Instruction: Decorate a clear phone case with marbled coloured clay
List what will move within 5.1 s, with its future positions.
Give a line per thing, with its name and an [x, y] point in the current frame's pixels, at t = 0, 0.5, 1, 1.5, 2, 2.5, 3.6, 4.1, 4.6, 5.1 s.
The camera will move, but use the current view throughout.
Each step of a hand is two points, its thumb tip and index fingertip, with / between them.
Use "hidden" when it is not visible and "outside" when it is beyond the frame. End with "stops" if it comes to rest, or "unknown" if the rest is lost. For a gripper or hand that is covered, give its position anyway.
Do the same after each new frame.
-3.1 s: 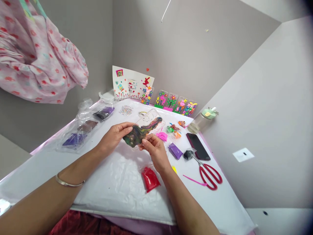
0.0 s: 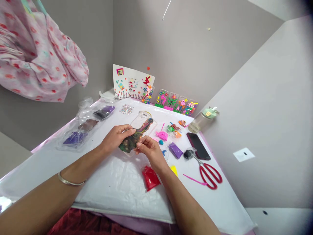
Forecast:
clear phone case with marbled clay: [137, 134] [138, 136] [137, 136] [136, 137] [135, 137] [134, 138] [132, 139] [131, 140] [129, 142] [129, 142]
left hand: [136, 130]/[134, 137] [142, 137]/[139, 134] [139, 137]/[138, 137] [138, 132]/[136, 136] [140, 136]/[138, 135] [138, 134]/[136, 136] [139, 134]/[136, 134] [137, 130]/[135, 136] [139, 134]/[135, 133] [136, 129]/[136, 134]
right hand: [137, 143]/[140, 144] [142, 139]/[142, 140] [140, 142]/[139, 142] [139, 141]/[139, 141] [139, 141]/[140, 142] [137, 142]/[137, 144] [136, 143]/[137, 145] [136, 144]/[137, 145] [133, 147]/[133, 148] [134, 145]/[134, 147]

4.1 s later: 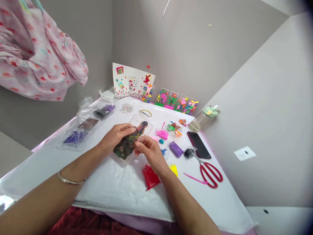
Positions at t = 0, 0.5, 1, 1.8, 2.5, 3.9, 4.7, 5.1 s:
clear phone case with marbled clay: [132, 139] [130, 141] [129, 141] [134, 136] [142, 132] [141, 128] [142, 126] [143, 126]
left hand: [137, 129]/[136, 135] [139, 133]/[136, 132] [136, 128]/[136, 132] [133, 120]/[137, 129] [134, 119]/[137, 122] unknown
right hand: [136, 143]/[137, 144] [133, 146]/[133, 147] [134, 144]/[135, 146] [139, 140]/[140, 141] [163, 127]/[160, 124] [157, 130]/[154, 137] [162, 132]/[158, 134] [163, 134]/[159, 133]

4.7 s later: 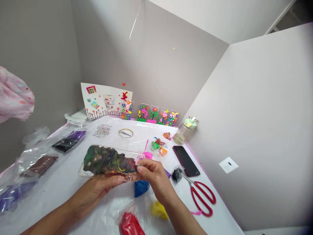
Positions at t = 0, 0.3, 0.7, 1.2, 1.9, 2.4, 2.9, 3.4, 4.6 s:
clear phone case with marbled clay: [112, 163] [113, 163] [115, 164] [105, 179] [106, 187] [101, 197] [99, 199] [104, 192] [108, 185]
left hand: [124, 175]/[131, 168] [124, 175]/[132, 168] [126, 179]/[135, 171] [104, 161]/[107, 135] [124, 178]/[123, 177] [121, 178]/[122, 177] [118, 171]/[123, 173] [119, 176]/[114, 179] [112, 184]/[108, 182]
right hand: [137, 167]/[134, 168] [137, 172]/[135, 168] [138, 166]/[138, 169] [134, 172]/[131, 173] [124, 182]/[124, 189] [121, 185]/[120, 191] [123, 182]/[121, 189] [125, 178]/[123, 184] [131, 171]/[128, 178]

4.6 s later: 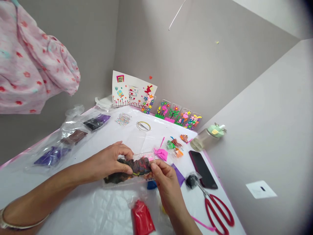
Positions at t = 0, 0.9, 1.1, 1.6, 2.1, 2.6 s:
clear phone case with marbled clay: [129, 170] [128, 171] [126, 174] [126, 173] [124, 176] [123, 176]
left hand: [132, 170]/[129, 167] [138, 169]/[139, 162] [138, 162]/[140, 160] [139, 166]/[143, 155] [141, 158]/[141, 164] [138, 156]/[136, 167]
right hand: [152, 163]/[147, 168] [148, 165]/[144, 170] [149, 165]/[145, 169] [147, 165]/[143, 170] [145, 167]/[142, 172] [144, 168]/[141, 174]

